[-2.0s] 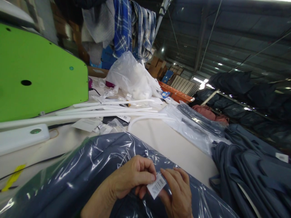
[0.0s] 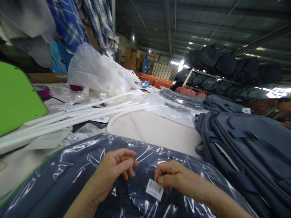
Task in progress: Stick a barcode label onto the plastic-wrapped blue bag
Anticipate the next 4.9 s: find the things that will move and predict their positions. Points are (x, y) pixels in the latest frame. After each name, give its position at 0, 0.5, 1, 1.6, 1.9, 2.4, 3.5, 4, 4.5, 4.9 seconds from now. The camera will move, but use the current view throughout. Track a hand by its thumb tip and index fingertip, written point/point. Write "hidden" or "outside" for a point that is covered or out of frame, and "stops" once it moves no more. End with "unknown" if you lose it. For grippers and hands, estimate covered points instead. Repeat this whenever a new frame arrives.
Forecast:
white barcode label: (155, 190) (154, 191) (157, 186) (161, 180) (164, 172) (160, 175) (164, 181) (163, 181) stops
left hand: (136, 160)/(136, 155) (136, 160)/(136, 156) (136, 160)/(136, 156) (136, 159)/(137, 156) (136, 159)/(137, 156) (141, 165)/(140, 160) stops
right hand: (160, 184)/(159, 186) (161, 184)/(158, 187) (162, 178)/(160, 182) (163, 170)/(164, 178) (165, 163)/(170, 171) (161, 174)/(164, 174) (164, 182)/(166, 180) (164, 181)/(166, 180) (164, 181)/(164, 180) (163, 182)/(165, 173)

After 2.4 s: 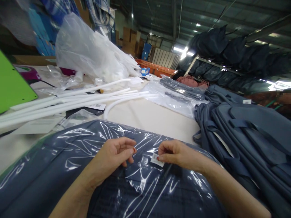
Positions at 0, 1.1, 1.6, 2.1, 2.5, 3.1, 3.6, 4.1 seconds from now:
white barcode label: (157, 160) (161, 166) stops
right hand: (158, 159)/(161, 159) (161, 166)/(163, 165) (160, 166)/(162, 165) (160, 166)/(161, 165) (159, 166)/(162, 158) (160, 166)/(163, 159) (163, 167)/(160, 164) (164, 169)/(162, 165)

